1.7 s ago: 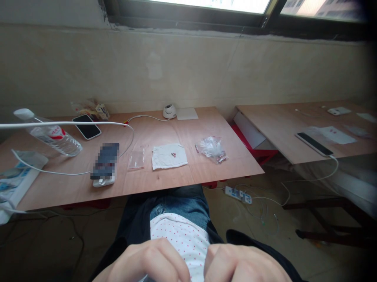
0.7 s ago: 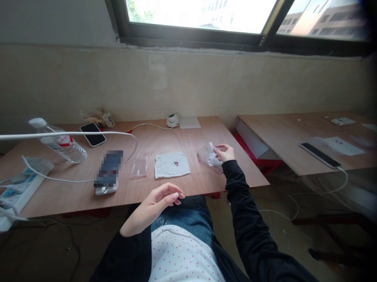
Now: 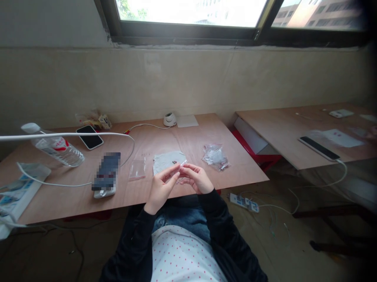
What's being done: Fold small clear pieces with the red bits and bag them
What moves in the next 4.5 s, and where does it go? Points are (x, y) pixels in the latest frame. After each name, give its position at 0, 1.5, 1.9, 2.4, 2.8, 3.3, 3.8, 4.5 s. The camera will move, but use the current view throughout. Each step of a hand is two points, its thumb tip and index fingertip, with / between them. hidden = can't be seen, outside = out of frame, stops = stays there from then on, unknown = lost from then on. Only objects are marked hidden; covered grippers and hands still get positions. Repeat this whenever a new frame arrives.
small clear zip bag: (181, 172) (176, 177) (176, 178) (177, 181) (177, 183) (176, 183) (173, 179) (173, 190)
left hand: (180, 174)/(182, 165) (173, 180)/(176, 167) (178, 184)/(178, 171) (180, 183)/(181, 191) (179, 185)/(181, 194) (179, 187)/(180, 195) (176, 186)/(175, 192) (174, 180)/(172, 190)
right hand: (183, 169)/(180, 168) (177, 175)/(175, 179) (176, 176)/(174, 179) (178, 179)/(180, 189) (179, 184)/(182, 192) (178, 186)/(180, 192) (172, 181)/(176, 191) (172, 184)/(176, 195)

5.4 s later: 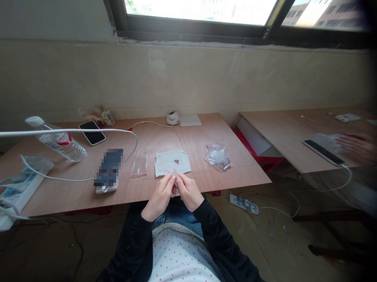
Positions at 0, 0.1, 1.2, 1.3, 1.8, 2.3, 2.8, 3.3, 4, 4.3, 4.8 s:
small clear zip bag: (175, 180) (175, 180) (176, 178) (177, 178) (178, 175) (177, 176) (179, 177) (180, 178) (177, 175) (183, 169) (180, 167)
left hand: (175, 177)/(176, 187) (175, 177)/(175, 187) (170, 180)/(174, 176) (169, 180)/(175, 177) (170, 178)/(175, 174) (170, 178)/(175, 172) (169, 179)/(175, 174) (170, 177)/(168, 171) (176, 182)/(177, 182) (174, 178)/(173, 171) (173, 177)/(171, 167)
right hand: (176, 177)/(177, 188) (176, 178)/(177, 187) (180, 170)/(165, 182) (180, 171)/(167, 179) (181, 173)/(171, 174) (181, 173)/(171, 173) (184, 173)/(173, 173) (183, 174)/(175, 171) (182, 171)/(175, 171) (185, 166)/(184, 164) (176, 170)/(181, 165)

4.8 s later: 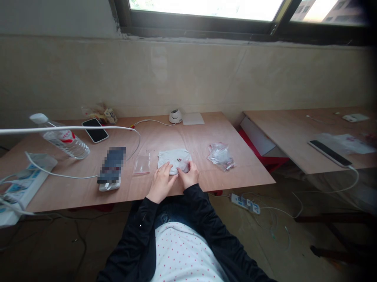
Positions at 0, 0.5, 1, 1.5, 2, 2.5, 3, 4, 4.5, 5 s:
small clear zip bag: (183, 166) (183, 166) (181, 167) (179, 171) (184, 168) (177, 162) (177, 164) (177, 165) stops
left hand: (175, 176)/(174, 166) (174, 175)/(174, 165) (175, 172)/(175, 162) (183, 182)/(180, 174) (178, 177)/(178, 180) (169, 173)/(170, 175) (173, 176)/(172, 176) (176, 178)/(175, 179) (175, 179)/(178, 176) (173, 179)/(176, 176)
right hand: (179, 169)/(184, 164) (178, 166)/(184, 161) (172, 168)/(180, 163) (188, 161)/(186, 162) (194, 159)/(191, 160) (183, 175)/(182, 177) (182, 177)/(182, 178) (178, 178)/(179, 181) (176, 178)/(175, 179) (173, 178)/(178, 187)

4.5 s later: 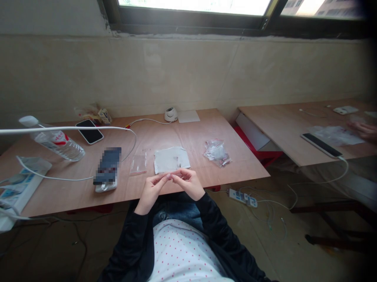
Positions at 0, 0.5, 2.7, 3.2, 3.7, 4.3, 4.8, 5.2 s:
small clear zip bag: (171, 164) (169, 164) (138, 164) stops
long white cable: (108, 127) (108, 127) (69, 88) (78, 132) (88, 182) stops
left hand: (170, 177)/(173, 174) (168, 177)/(171, 174) (90, 155)/(85, 155) unknown
right hand: (171, 176)/(170, 177) (168, 177)/(174, 184) (154, 170)/(159, 178) (155, 175)/(160, 182) (171, 170)/(174, 179) (211, 150)/(214, 153) (207, 150)/(210, 153) (210, 150)/(209, 153)

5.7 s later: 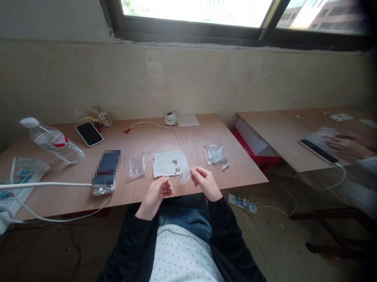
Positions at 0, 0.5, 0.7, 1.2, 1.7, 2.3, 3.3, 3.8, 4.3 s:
small clear zip bag: (186, 175) (169, 194) (169, 195) (169, 192) (170, 188) (171, 184) (166, 181) (174, 182) (173, 182)
left hand: (168, 178)/(168, 185) (170, 180)/(170, 186) (173, 182)/(172, 188) (171, 181)/(171, 187) (170, 184)/(169, 192) (168, 186)/(172, 185) (166, 184)/(168, 176) (167, 185)/(173, 183) (167, 183)/(171, 182)
right hand: (191, 169)/(193, 179) (169, 183)/(171, 194) (169, 184)/(170, 194) (169, 184)/(170, 192) (173, 185)/(174, 191) (173, 183)/(172, 189) (170, 180)/(167, 184) (177, 174)/(165, 179) (176, 177)/(167, 177)

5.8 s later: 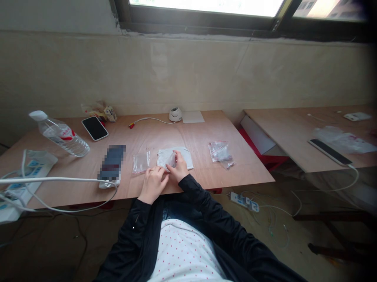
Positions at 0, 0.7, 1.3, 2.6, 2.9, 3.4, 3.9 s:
small clear zip bag: (172, 160) (183, 155) (177, 181) (179, 172) (179, 168) stops
left hand: (167, 175)/(168, 175) (171, 175)/(172, 176) (171, 173)/(176, 173) (173, 176)/(172, 176) (176, 179)/(175, 180) stops
right hand: (168, 165)/(172, 151) (175, 158)/(181, 147) (182, 183)/(166, 185) (188, 175)/(182, 178) (188, 175)/(185, 175) (190, 176)/(188, 177) (186, 178)/(185, 179)

